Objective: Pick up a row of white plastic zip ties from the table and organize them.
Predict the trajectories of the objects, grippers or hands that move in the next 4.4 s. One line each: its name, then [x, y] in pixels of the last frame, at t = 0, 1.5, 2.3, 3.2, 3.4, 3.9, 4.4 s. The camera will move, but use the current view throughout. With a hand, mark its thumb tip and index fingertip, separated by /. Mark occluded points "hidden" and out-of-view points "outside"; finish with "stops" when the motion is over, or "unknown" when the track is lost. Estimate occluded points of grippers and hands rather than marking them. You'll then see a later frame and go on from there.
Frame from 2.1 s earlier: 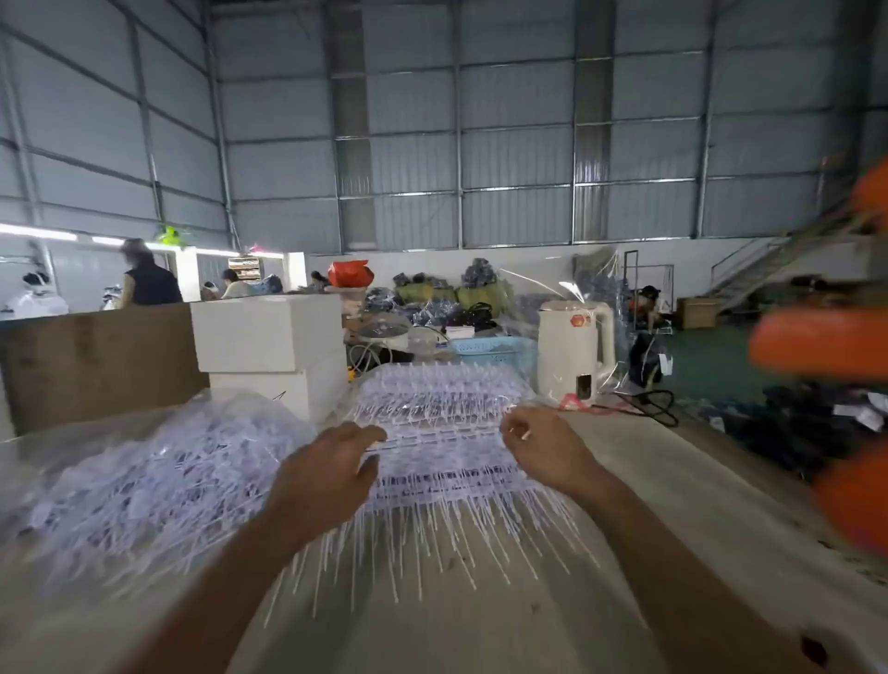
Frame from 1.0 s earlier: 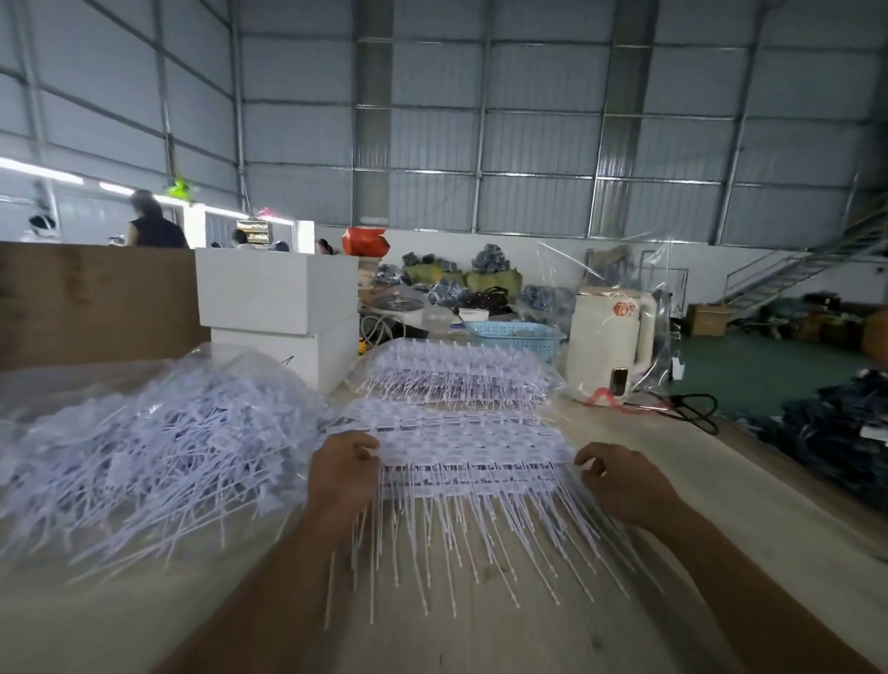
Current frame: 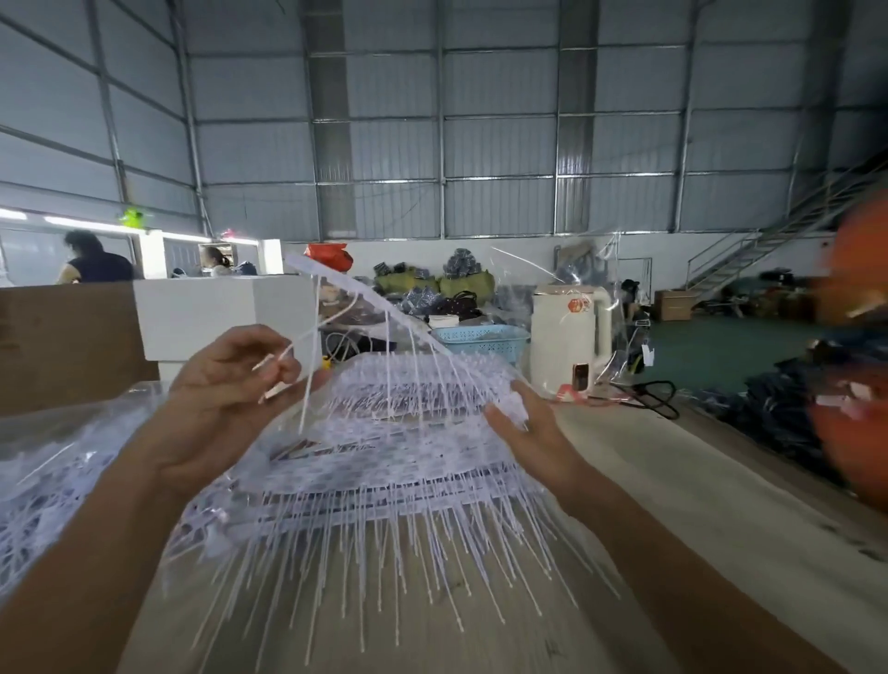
row of joined white zip ties: [413, 347] [420, 329] [495, 307] [500, 410] [491, 413] [471, 416] [476, 430]
left hand: [284, 377]/[281, 351] [477, 339]/[461, 346] [446, 301]/[472, 298] [252, 356]/[260, 336] [489, 388]/[487, 362] [465, 359]/[461, 392] [471, 348]/[461, 398]
right hand: [486, 403]/[507, 377] [462, 413]/[443, 412] [488, 393]/[516, 360] [551, 372]/[542, 348] [523, 395]/[501, 369] [498, 365]/[475, 338] [502, 374]/[504, 370]

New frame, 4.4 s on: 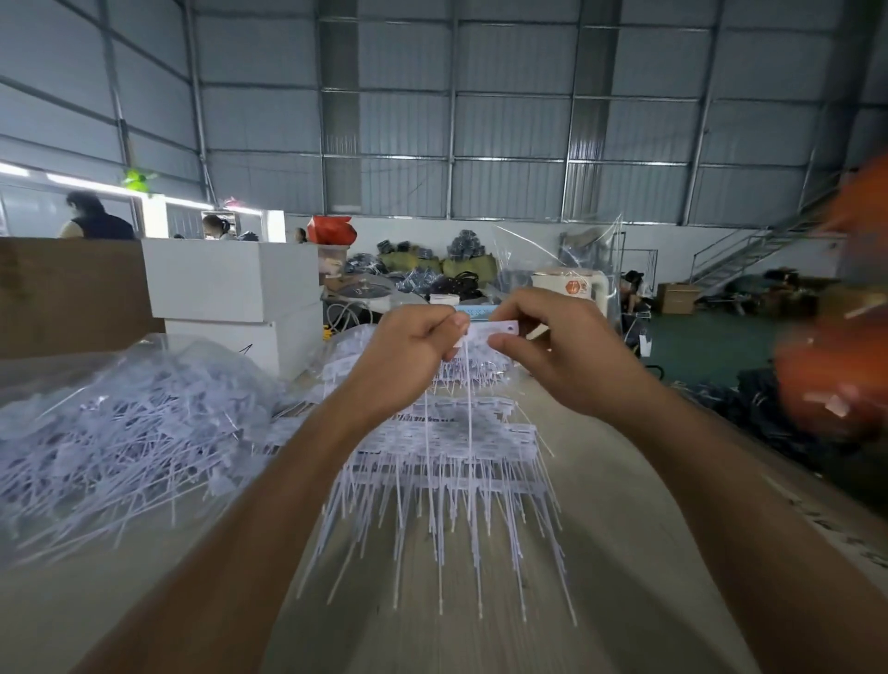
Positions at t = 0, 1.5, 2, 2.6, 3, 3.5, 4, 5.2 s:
row of joined white zip ties: [451, 354] [443, 360] [438, 352] [437, 327] [447, 334] [442, 332] [454, 328] [456, 332]
bunch of separated white zip ties: hidden hidden [538, 335] [542, 302] [516, 301] [527, 287] [543, 285] [533, 290]
left hand: [462, 312]/[450, 356] [455, 348]/[501, 318] [473, 321]/[467, 338] [476, 284]/[472, 304] [461, 276]/[450, 318] [455, 278]/[441, 321] [462, 284]/[463, 327] [458, 308]/[494, 296]
right hand: [489, 336]/[492, 334] [542, 310]/[509, 301] [512, 311]/[503, 313] [518, 311]/[512, 317] [490, 319]/[484, 329] [496, 306]/[503, 311] [512, 301]/[513, 300] [537, 288]/[510, 313]

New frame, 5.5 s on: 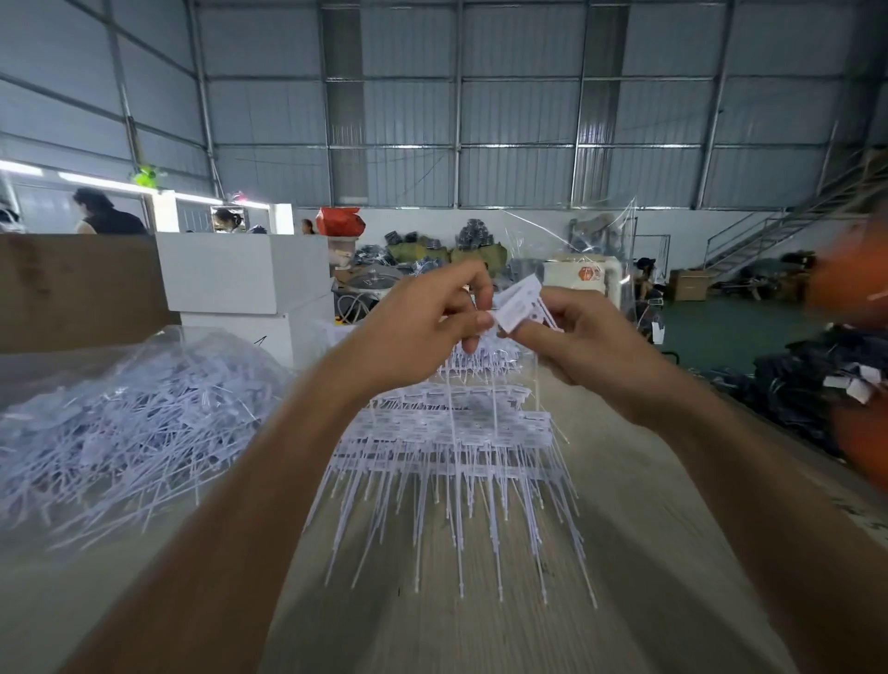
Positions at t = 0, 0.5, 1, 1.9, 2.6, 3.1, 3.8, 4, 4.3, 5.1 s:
row of joined white zip ties: [465, 341] [458, 328] [452, 322] [455, 331] [480, 342] [469, 333] [454, 333] [455, 334] [465, 335] [464, 331]
bunch of separated white zip ties: [524, 306] [524, 296] [516, 325] [530, 305] [590, 290] [574, 293] [583, 296] [585, 286] [591, 279] [577, 294]
left hand: [492, 314]/[487, 312] [477, 269]/[476, 309] [480, 275]/[470, 313] [494, 306]/[477, 328] [482, 324]/[514, 307] [479, 301]/[497, 308] [504, 304]/[486, 322] [497, 293]/[479, 320] [492, 290]/[475, 321] [480, 282]/[461, 325]
right hand: [502, 319]/[489, 321] [499, 298]/[483, 291] [518, 290]/[521, 298] [520, 304]/[512, 312] [527, 301]/[531, 321] [510, 292]/[498, 332] [518, 285]/[506, 336] [518, 280]/[528, 317] [509, 285]/[525, 310] [497, 308]/[498, 332]

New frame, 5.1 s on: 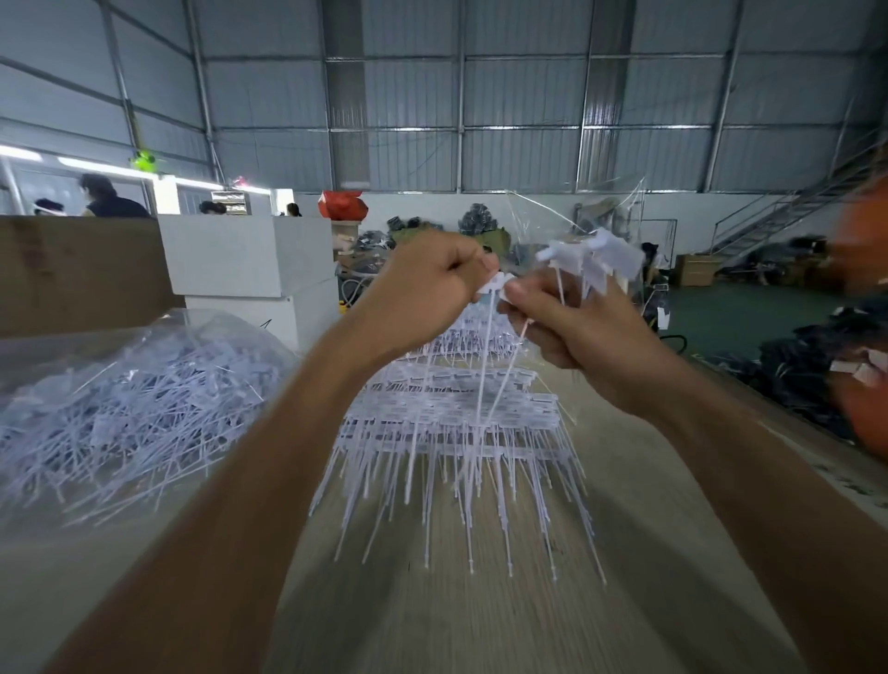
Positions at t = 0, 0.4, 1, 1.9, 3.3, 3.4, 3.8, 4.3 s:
row of joined white zip ties: [475, 308] [427, 281] [476, 311] [479, 317] [485, 328] [486, 324] [473, 316] [487, 321]
bunch of separated white zip ties: [591, 270] [595, 274] [572, 261] [636, 235] [570, 270] [575, 270] [542, 291] [632, 257]
left hand: [491, 258]/[472, 302] [501, 260]/[489, 278] [483, 276]/[489, 301] [494, 291]/[513, 284] [507, 288]/[498, 311] [502, 274]/[489, 310] [485, 271]/[493, 318] [519, 284]/[488, 326]
right hand: [509, 285]/[510, 310] [515, 293]/[531, 321] [524, 262]/[521, 272] [598, 217]/[586, 219] [517, 307]/[518, 328] [521, 302]/[521, 328] [518, 292]/[499, 296] [603, 255]/[585, 299]

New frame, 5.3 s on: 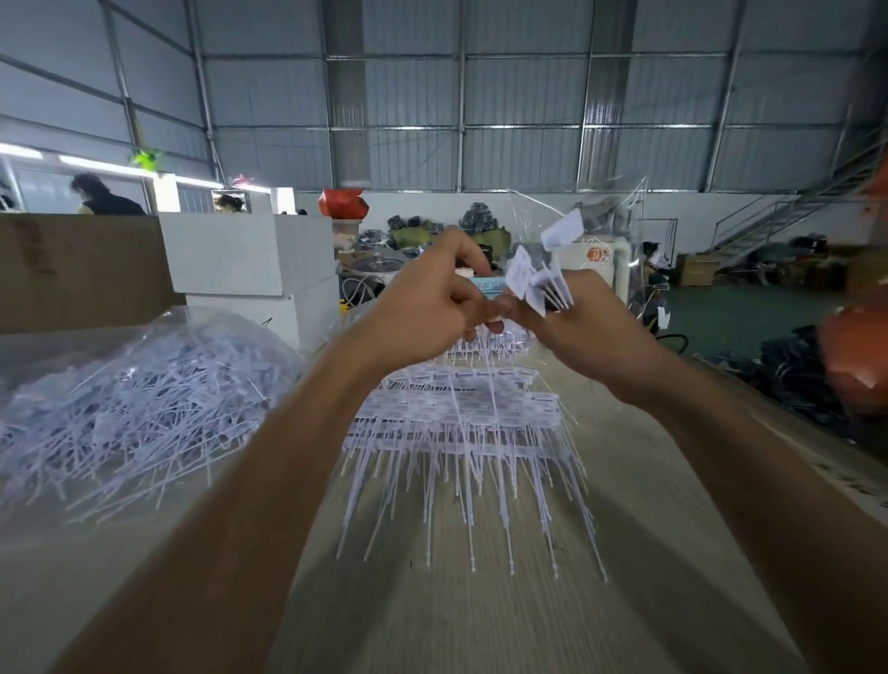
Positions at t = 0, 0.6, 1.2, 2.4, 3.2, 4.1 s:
row of joined white zip ties: [475, 333] [471, 309] [467, 300] [504, 305] [493, 303] [487, 320]
bunch of separated white zip ties: [545, 278] [563, 277] [536, 291] [581, 278] [610, 290] [567, 279]
left hand: [504, 305]/[487, 281] [471, 261]/[466, 302] [477, 265]/[462, 297] [529, 295]/[526, 315] [487, 302]/[487, 291] [491, 297]/[491, 300]
right hand: [494, 292]/[505, 319] [501, 303]/[510, 308] [512, 287]/[509, 307] [554, 298]/[546, 318] [553, 305]/[544, 320] [511, 312]/[500, 329]

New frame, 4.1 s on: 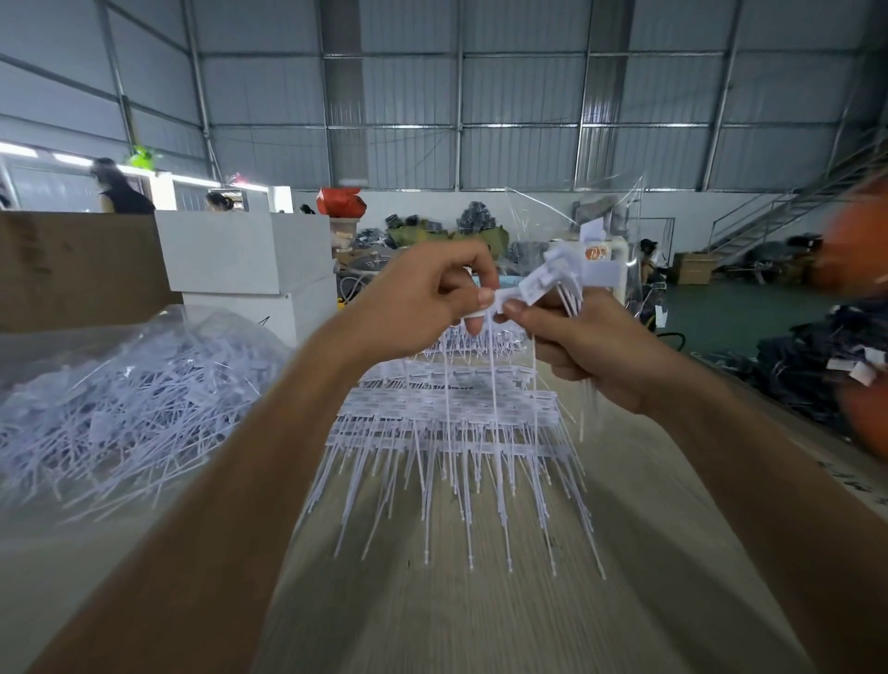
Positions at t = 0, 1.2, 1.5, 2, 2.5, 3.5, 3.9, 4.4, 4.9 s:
row of joined white zip ties: [486, 317] [470, 313] [455, 305] [475, 297] [479, 310] [463, 311] [471, 306] [470, 303] [457, 302]
bunch of separated white zip ties: [566, 275] [545, 263] [674, 243] [580, 254] [552, 263] [533, 312] [559, 261] [564, 282] [601, 265]
left hand: [490, 294]/[491, 297] [476, 270]/[496, 296] [495, 259]/[505, 267] [500, 242]/[505, 262] [488, 259]/[490, 251] [465, 288]/[480, 304] [496, 272]/[492, 287] [502, 272]/[496, 278] [468, 311]/[477, 276]
right hand: [510, 308]/[499, 325] [486, 280]/[494, 307] [602, 242]/[596, 263] [506, 290]/[512, 308] [491, 283]/[502, 305] [520, 307]/[501, 279] [495, 288]/[496, 293] [501, 311]/[507, 359] [541, 265]/[531, 304]

